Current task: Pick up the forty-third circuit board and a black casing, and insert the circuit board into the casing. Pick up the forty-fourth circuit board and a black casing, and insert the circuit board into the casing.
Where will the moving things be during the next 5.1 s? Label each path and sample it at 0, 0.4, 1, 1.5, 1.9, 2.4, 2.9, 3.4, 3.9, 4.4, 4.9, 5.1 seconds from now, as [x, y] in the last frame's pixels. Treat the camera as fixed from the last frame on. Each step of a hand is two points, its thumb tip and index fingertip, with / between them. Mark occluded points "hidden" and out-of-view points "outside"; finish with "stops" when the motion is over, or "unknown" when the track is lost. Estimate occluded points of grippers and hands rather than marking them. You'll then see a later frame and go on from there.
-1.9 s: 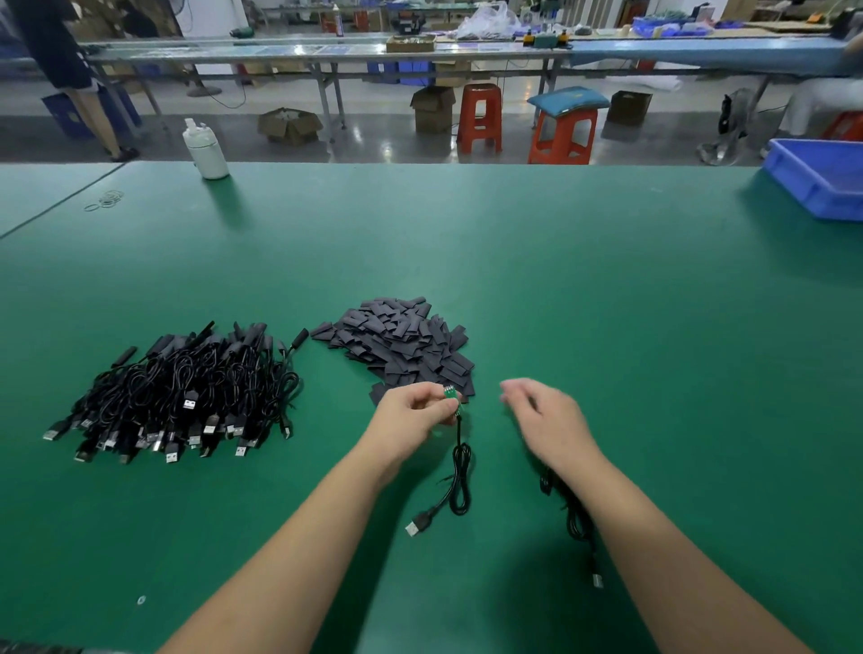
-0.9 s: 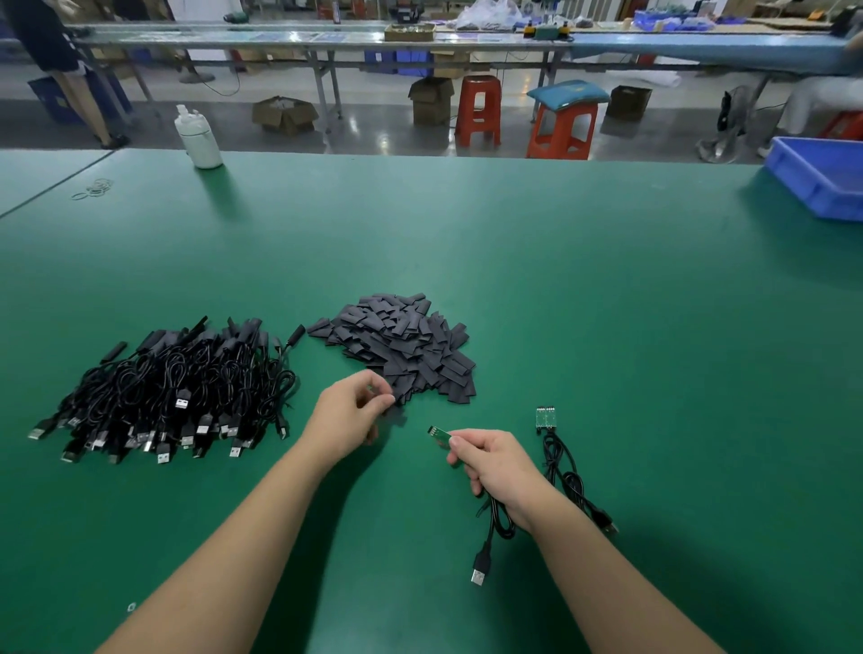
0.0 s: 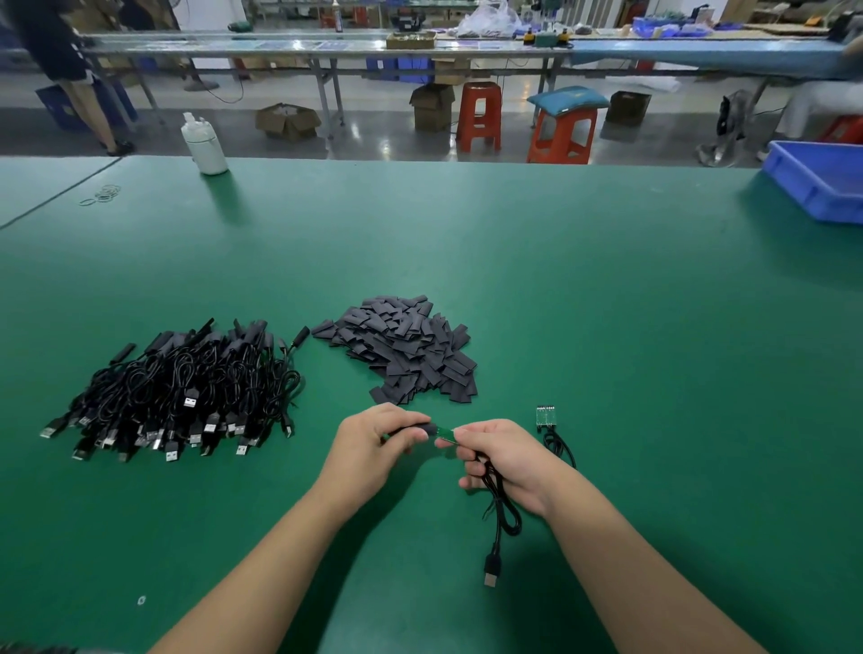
black USB cable with circuit board: [502, 504] [502, 503] [502, 508] [509, 500] [515, 503] [493, 512] [468, 437] [227, 365] hidden hidden hidden hidden
black USB cable with circuit board: [562, 450] [562, 450] [562, 450] [562, 450] [562, 450] [562, 450] [562, 450] [584, 514] [575, 523] [567, 506] [556, 491] [561, 499]
black USB cable with circuit board: [550, 444] [550, 444] [550, 444] [550, 444] [550, 444] [550, 444] [550, 444] [556, 469] [530, 471] [527, 460] [517, 464] [526, 469]
black casing: [425, 429] [425, 426] [437, 442] [441, 446] [444, 450] [447, 448] [462, 369] hidden hidden hidden hidden hidden
left hand: [423, 433]/[429, 423] [419, 431]/[428, 420] [435, 444]/[441, 427] [441, 448]/[442, 435] [439, 455]/[445, 446] [417, 464]/[443, 444] [472, 447]/[472, 458] [257, 379]/[230, 362] [507, 419]/[496, 438] [497, 410]/[493, 435] [476, 406]/[478, 420] [483, 408]/[493, 412]
right hand: [451, 433]/[436, 445] [454, 430]/[438, 443] [446, 440]/[441, 457] [452, 444]/[440, 430] [451, 448]/[446, 433] [453, 451]/[444, 428] [470, 390]/[473, 373] [543, 427]/[556, 408] [516, 413]/[510, 416] [515, 406]/[511, 410] [490, 422]/[487, 421] [497, 431]/[488, 420]

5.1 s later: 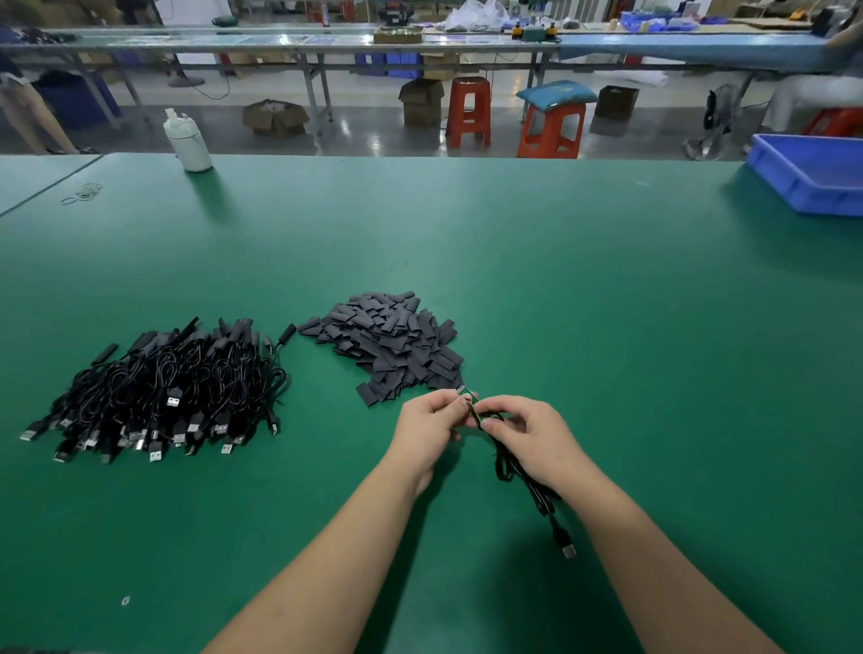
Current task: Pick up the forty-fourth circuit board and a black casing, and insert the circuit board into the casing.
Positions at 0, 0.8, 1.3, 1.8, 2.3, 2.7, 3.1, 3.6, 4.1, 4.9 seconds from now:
black USB cable with circuit board: [535, 488] [527, 486] [518, 408] [507, 459] [525, 483] [559, 493] [559, 506] [539, 503] [527, 506] [522, 510]
black USB cable with circuit board: [504, 460] [500, 437] [486, 425] [468, 417] [445, 433] [430, 426] [439, 456] stops
black casing: hidden hidden hidden hidden hidden hidden [368, 394] [441, 406] stops
left hand: [468, 402]/[478, 406] [511, 436]/[493, 413] [490, 420]/[490, 417] [473, 412]/[470, 408] [441, 400]/[443, 398] [424, 411]/[404, 430] [368, 394]/[355, 388] [434, 413]/[441, 394] [431, 410]/[439, 404] [433, 411]/[440, 401]
right hand: [482, 424]/[473, 414] [507, 412]/[508, 396] [504, 412]/[504, 423] [512, 408]/[503, 411] [513, 406]/[499, 412] [521, 412]/[507, 421] [489, 419]/[479, 427] [471, 417]/[462, 423] [478, 411]/[461, 423] [473, 415]/[458, 431]

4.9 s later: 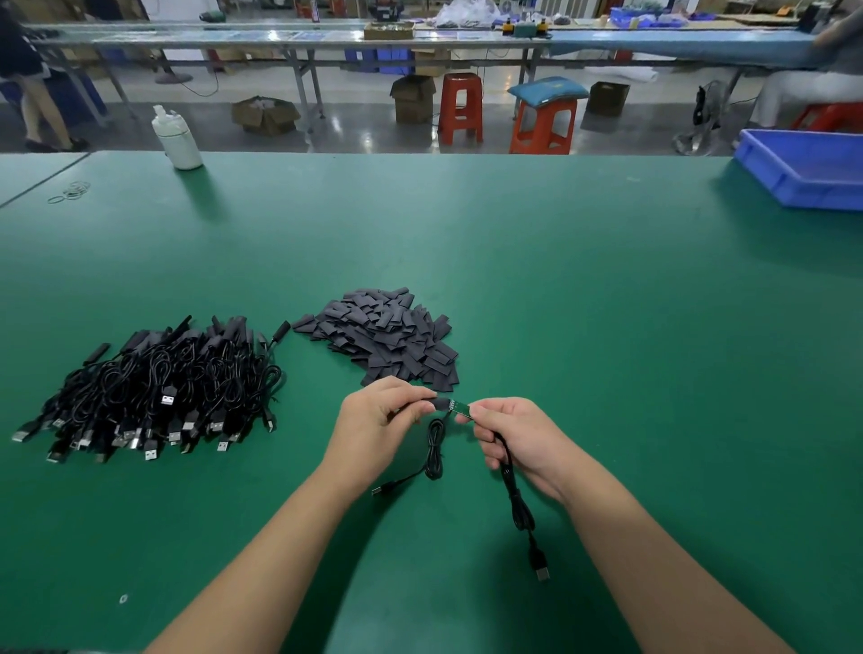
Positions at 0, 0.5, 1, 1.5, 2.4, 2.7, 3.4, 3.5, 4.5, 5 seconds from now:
black USB cable with circuit board: [516, 499] [521, 494] [519, 497] [523, 494] [541, 503] [558, 502] [553, 518] stops
black USB cable with circuit board: [434, 449] [434, 449] [434, 449] [434, 449] [438, 438] [440, 435] [446, 426] [452, 423] [481, 481] [486, 476]
black casing: [440, 403] [433, 403] [433, 409] [447, 417] [459, 422] [501, 407] hidden hidden [507, 406] [507, 406]
left hand: [428, 405]/[435, 395] [427, 408]/[432, 396] [431, 418]/[437, 399] [434, 435]/[447, 417] [445, 432]/[457, 398] [437, 444]/[421, 440] [449, 441]/[443, 442] [451, 437]/[443, 451] [413, 418]/[418, 397] [407, 418]/[412, 403]
right hand: [467, 409]/[453, 424] [466, 406]/[452, 423] [461, 410]/[448, 429] [457, 418]/[447, 437] [475, 421]/[464, 403] [511, 410]/[508, 405] [466, 388]/[443, 395] [459, 396]/[442, 400] [440, 426]/[422, 429] [445, 412]/[426, 420]

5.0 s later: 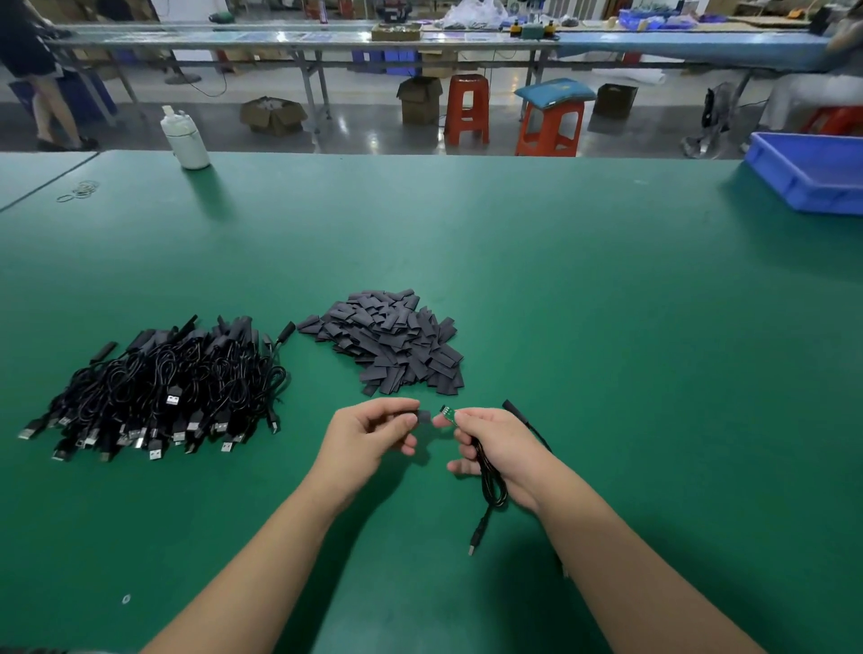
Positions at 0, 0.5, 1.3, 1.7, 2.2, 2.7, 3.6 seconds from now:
black USB cable with circuit board: [549, 450] [549, 450] [549, 450] [549, 450] [549, 450] [549, 450] [557, 511]
black USB cable with circuit board: [491, 481] [487, 488] [511, 492] [515, 497] [501, 471] [516, 484] [503, 481]
black casing: [418, 417] [422, 426] [424, 434] [428, 442] [437, 442] [440, 441] [498, 429]
left hand: [412, 422]/[417, 406] [423, 434]/[427, 418] [420, 440]/[428, 425] [430, 450]/[438, 437] [432, 450]/[438, 427] [442, 449]/[449, 439] [505, 477]/[497, 474]
right hand: [450, 416]/[431, 424] [446, 422]/[429, 435] [440, 439]/[421, 460] [438, 446]/[446, 469] [447, 439]/[442, 462] [442, 438]/[447, 455] [539, 458]/[553, 450]

